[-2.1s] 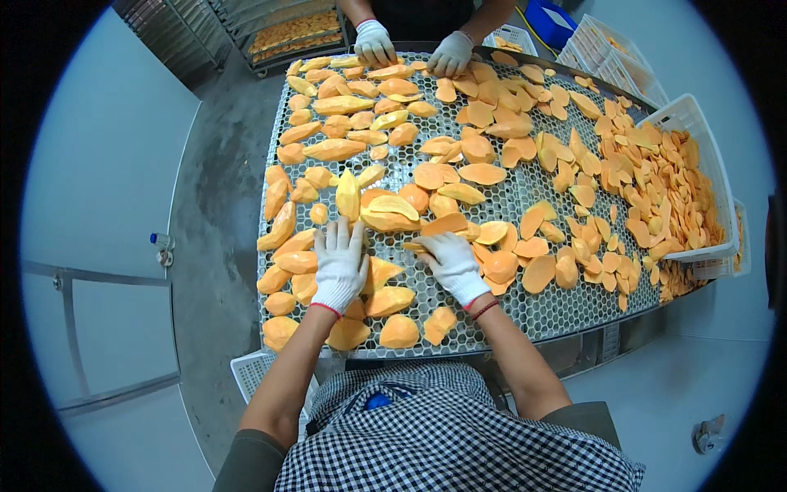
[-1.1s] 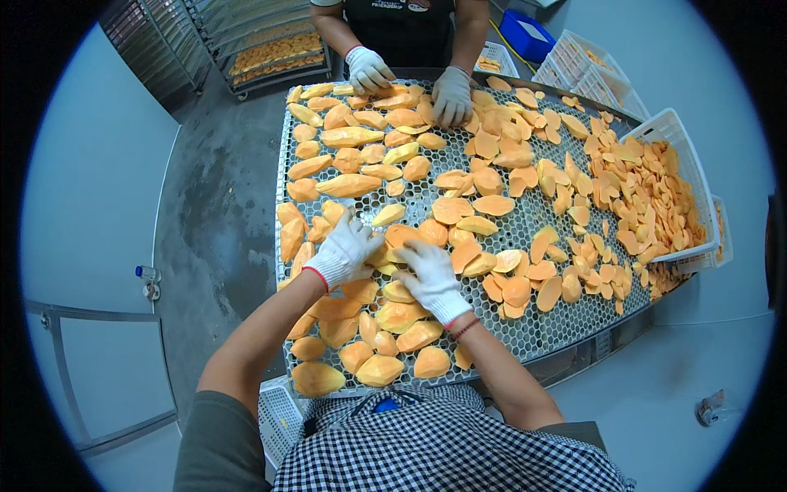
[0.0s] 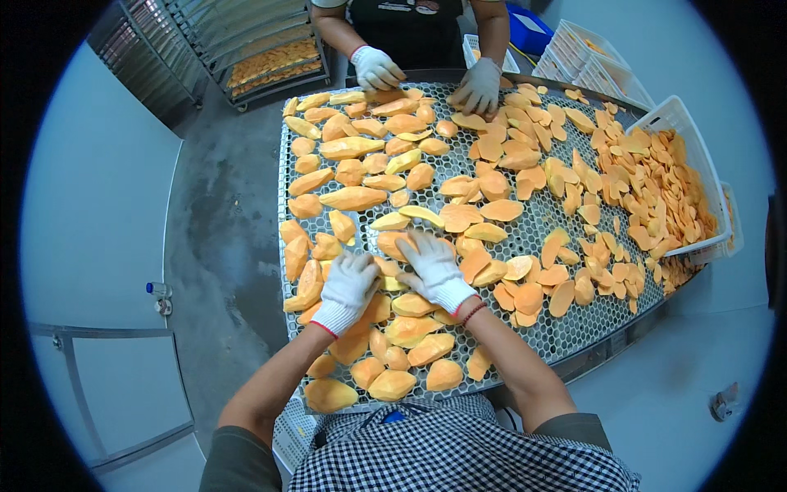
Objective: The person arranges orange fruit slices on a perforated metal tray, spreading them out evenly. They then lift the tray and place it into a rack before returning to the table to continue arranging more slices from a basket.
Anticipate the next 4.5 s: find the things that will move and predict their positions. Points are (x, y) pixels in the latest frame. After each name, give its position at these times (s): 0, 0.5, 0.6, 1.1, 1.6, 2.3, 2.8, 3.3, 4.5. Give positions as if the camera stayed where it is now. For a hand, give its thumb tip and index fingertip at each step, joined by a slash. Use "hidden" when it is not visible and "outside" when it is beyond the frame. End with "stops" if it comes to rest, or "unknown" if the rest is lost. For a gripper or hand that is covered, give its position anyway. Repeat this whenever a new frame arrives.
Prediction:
curved narrow yellow fruit slice: (422, 215) (422, 215) (422, 215) (422, 215) (413, 215) (396, 223) stops
pointed yellow fruit slice: (391, 221) (379, 219) (358, 224) (360, 215) stops
oval orange fruit slice: (393, 244) (389, 249) (389, 249) (386, 249) (373, 246) (377, 248) hidden hidden (365, 244)
left hand: (372, 280)/(375, 265) (336, 230)/(322, 214) (334, 229)/(318, 216) (363, 286)/(353, 246) (371, 291)/(367, 246) (380, 275)/(377, 238) (391, 261)/(390, 226) (407, 263)/(405, 226) (421, 288)/(419, 261)
right hand: (405, 267)/(402, 242) (388, 227)/(388, 213) (375, 228)/(375, 214) (390, 259)/(391, 240) (420, 229)/(424, 208) (434, 228)/(444, 202) (417, 233)/(415, 203) (449, 217)/(454, 196) (506, 223)/(504, 205)

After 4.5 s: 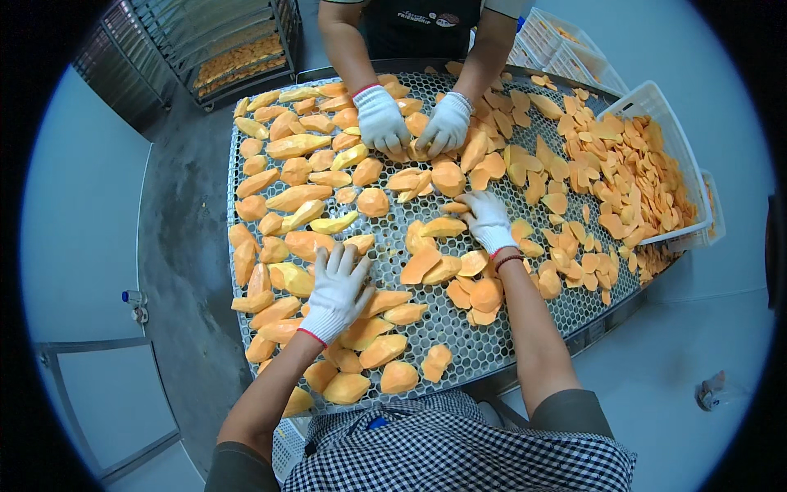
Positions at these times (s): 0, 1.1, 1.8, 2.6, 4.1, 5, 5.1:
round orange fruit chunk: (486, 294) hidden hidden hidden (480, 309) (446, 366) (437, 367)
left hand: (370, 289)/(366, 261) (388, 306)/(378, 267) (398, 272)/(391, 239) (394, 311)/(382, 275) (423, 368)/(421, 333) (424, 379)/(417, 344) (426, 385)/(419, 348)
right hand: (462, 216)/(459, 197) (424, 265)/(428, 239) (431, 237)/(432, 218) (421, 262)/(416, 246) (476, 334)/(479, 302) (442, 376)/(449, 346) (432, 376)/(445, 345)

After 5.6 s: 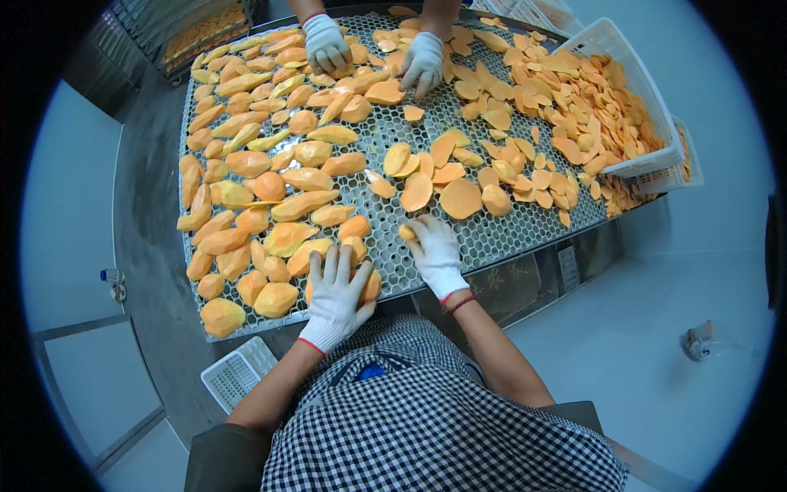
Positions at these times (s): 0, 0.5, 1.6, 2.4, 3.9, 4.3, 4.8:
large thick orange fruit slice: (460, 198) (460, 198) (459, 197) (397, 232) stops
oval orange fruit chunk: (417, 192) (414, 184) (401, 263) stops
left hand: (371, 305)/(367, 262) (378, 287)/(369, 247) (377, 278)/(359, 244) (380, 181)/(379, 152) (375, 168)/(392, 150) (373, 164)/(378, 149) (378, 173)/(386, 154)
right hand: (406, 245)/(408, 226) (405, 203)/(410, 181) (450, 221)/(454, 190) (405, 192)/(400, 172) (408, 212)/(403, 191) (380, 196)/(379, 181) (433, 160)/(439, 141)

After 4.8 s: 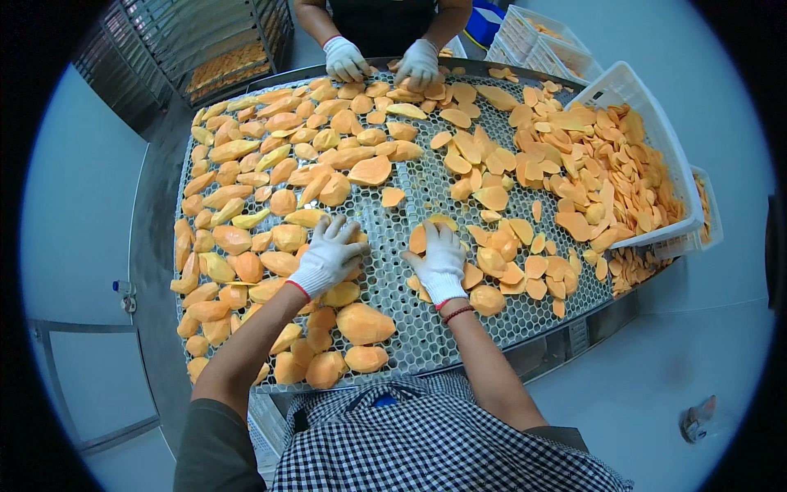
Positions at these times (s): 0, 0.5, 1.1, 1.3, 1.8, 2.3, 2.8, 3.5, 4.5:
tapered yellow fruit slice: (441, 223) (427, 228) (414, 220) (401, 223) (371, 194) (388, 215) stops
left hand: (358, 257)/(368, 237) (395, 246)/(398, 224) (364, 218)/(367, 197) (355, 220)/(356, 199) (353, 223)/(345, 194) (271, 222)/(264, 211) (377, 318)/(369, 272) (380, 297)/(378, 274) (369, 300)/(368, 265)
right hand: (416, 245)/(423, 225) (428, 235)/(429, 217) (422, 233)/(425, 215) (408, 234)/(410, 216) (376, 204)/(378, 196) (398, 225)/(406, 204) (392, 289)/(395, 260) (429, 278)/(436, 252) (560, 198)/(569, 191)

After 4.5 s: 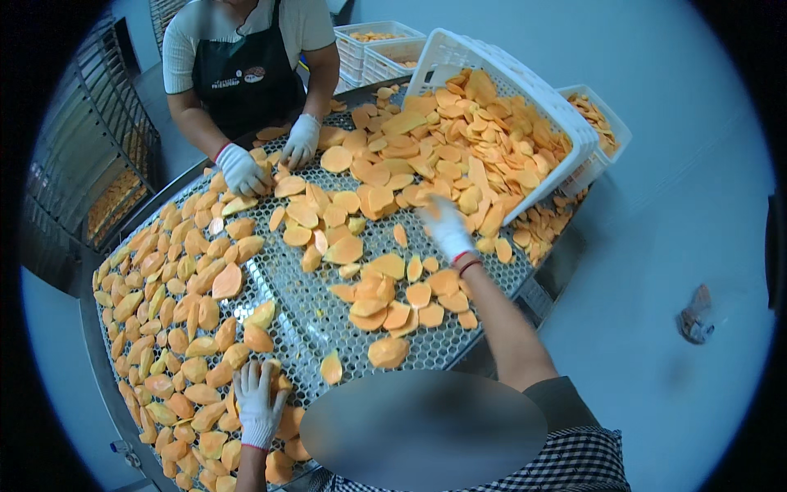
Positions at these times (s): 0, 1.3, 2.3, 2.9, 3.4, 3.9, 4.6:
large flat orange fruit slice: hidden (444, 223) (357, 414) stops
domed orange fruit slice: (387, 352) (387, 352) (387, 352) (346, 363) hidden hidden hidden
left hand: (286, 393)/(268, 365) (334, 406)/(313, 388) (370, 421)/(325, 402) (331, 393)/(310, 378) (331, 390)/(312, 376) (356, 367)/(324, 340) (331, 366)/(319, 340)
right hand: (420, 211)/(430, 196) (441, 235)/(442, 213) (331, 391)/(311, 372) (360, 372)/(341, 344) (369, 298)/(378, 262) (326, 329)/(313, 300) (372, 373)/(353, 359)

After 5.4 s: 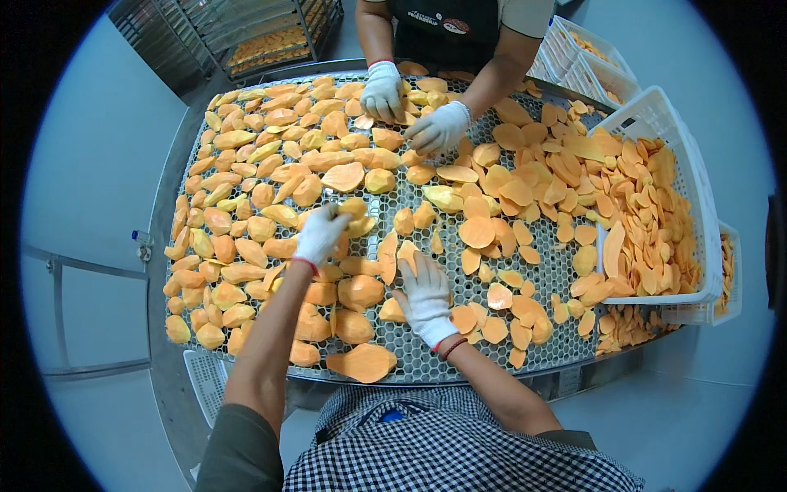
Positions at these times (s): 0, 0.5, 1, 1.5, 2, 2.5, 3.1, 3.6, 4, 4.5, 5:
left hand: (350, 218)/(345, 222) (359, 247)/(361, 218) (362, 265)/(364, 243) (353, 268)/(353, 253) (362, 268)/(358, 239) (365, 261)/(356, 227) (407, 299)/(404, 267) (380, 297)/(383, 266) (376, 298)/(377, 267) (392, 350)/(394, 313) (410, 343)/(407, 330)
right hand: (393, 296)/(403, 260) (391, 276)/(392, 243) (399, 267)/(403, 239) (395, 264)/(390, 238) (385, 218)/(388, 201) (400, 235)/(410, 205) (396, 230)/(398, 204) (407, 263)/(415, 234) (383, 339)/(391, 305) (456, 332)/(464, 308) (435, 315)/(440, 297)

